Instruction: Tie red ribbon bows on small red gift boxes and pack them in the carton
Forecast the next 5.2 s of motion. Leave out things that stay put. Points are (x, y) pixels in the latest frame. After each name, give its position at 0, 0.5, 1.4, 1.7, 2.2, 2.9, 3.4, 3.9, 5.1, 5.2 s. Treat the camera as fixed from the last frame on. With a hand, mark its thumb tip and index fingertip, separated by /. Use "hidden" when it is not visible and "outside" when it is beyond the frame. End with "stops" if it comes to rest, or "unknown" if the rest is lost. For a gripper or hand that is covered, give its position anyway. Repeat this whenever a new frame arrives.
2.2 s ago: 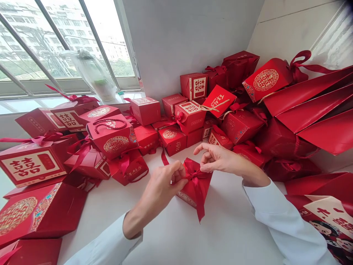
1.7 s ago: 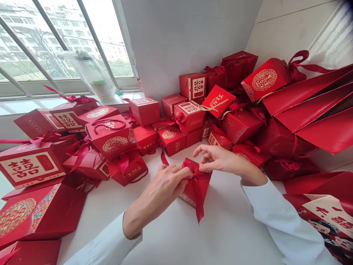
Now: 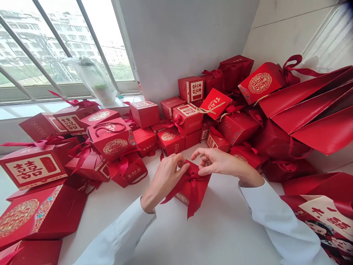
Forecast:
small red gift box with ribbon bow: (192, 185) (190, 183) (189, 183) (189, 181) (186, 182) (183, 178) (183, 179) (184, 174) stops
left hand: (189, 162)/(183, 171) (182, 164)/(178, 173) (188, 173)/(190, 177) (190, 169)/(189, 172) (184, 170)/(186, 173) (177, 158)/(178, 158) (175, 167)/(178, 165) (163, 155)/(169, 161) (173, 158)/(179, 157) (172, 157)/(178, 156)
right hand: (198, 174)/(192, 163) (199, 171)/(194, 160) (199, 167)/(193, 156) (195, 160)/(193, 151) (196, 161)/(192, 151) (197, 152)/(197, 147) (192, 177)/(186, 153) (198, 184)/(181, 145) (184, 162)/(182, 163) (185, 160)/(183, 162)

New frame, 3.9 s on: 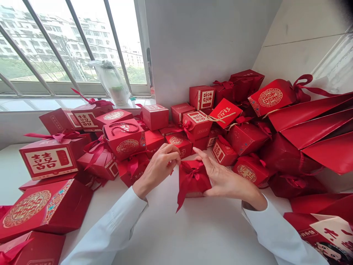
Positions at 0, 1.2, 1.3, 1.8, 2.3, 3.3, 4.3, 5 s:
left hand: (174, 158)/(179, 165) (183, 162)/(188, 162) (181, 161)/(188, 160) (184, 157)/(185, 159) (190, 157)/(189, 161) (190, 155)/(189, 160) (194, 165)/(194, 168) (202, 187)/(201, 180)
right hand: (206, 190)/(192, 150) (193, 166)/(191, 167) (194, 165)/(192, 166) (193, 168)/(194, 169) (193, 166)/(193, 168) (202, 165)/(203, 166) (203, 174)/(204, 177) (212, 198)/(206, 178)

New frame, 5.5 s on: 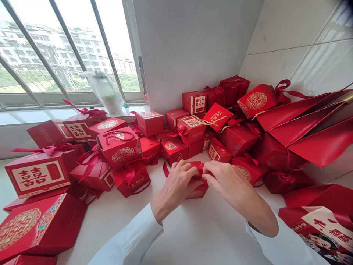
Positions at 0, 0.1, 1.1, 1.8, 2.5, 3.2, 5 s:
left hand: (203, 181)/(198, 181) (201, 177)/(197, 181) (182, 161)/(179, 159) (185, 184)/(170, 190) (177, 192)/(180, 167) (185, 192)/(191, 158) unknown
right hand: (206, 173)/(209, 179) (205, 171)/(209, 179) (201, 171)/(189, 171) (202, 174)/(188, 172) (198, 197)/(189, 152) (206, 190)/(202, 143) unknown

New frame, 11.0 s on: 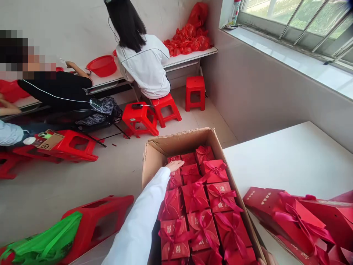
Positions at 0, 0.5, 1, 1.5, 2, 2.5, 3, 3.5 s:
small red gift box with ribbon bow: (205, 155) (205, 155) (205, 155) (205, 155) (205, 155) (188, 152) (187, 157) (189, 157)

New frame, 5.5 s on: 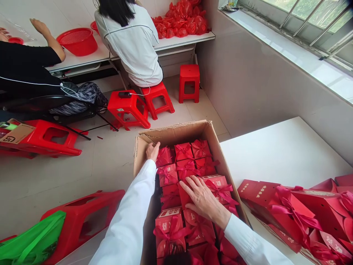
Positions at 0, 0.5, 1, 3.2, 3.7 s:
right hand: (186, 205)/(180, 182) (187, 205)/(180, 182) (186, 204)/(179, 182) (164, 165)/(155, 157) (164, 170)/(160, 158)

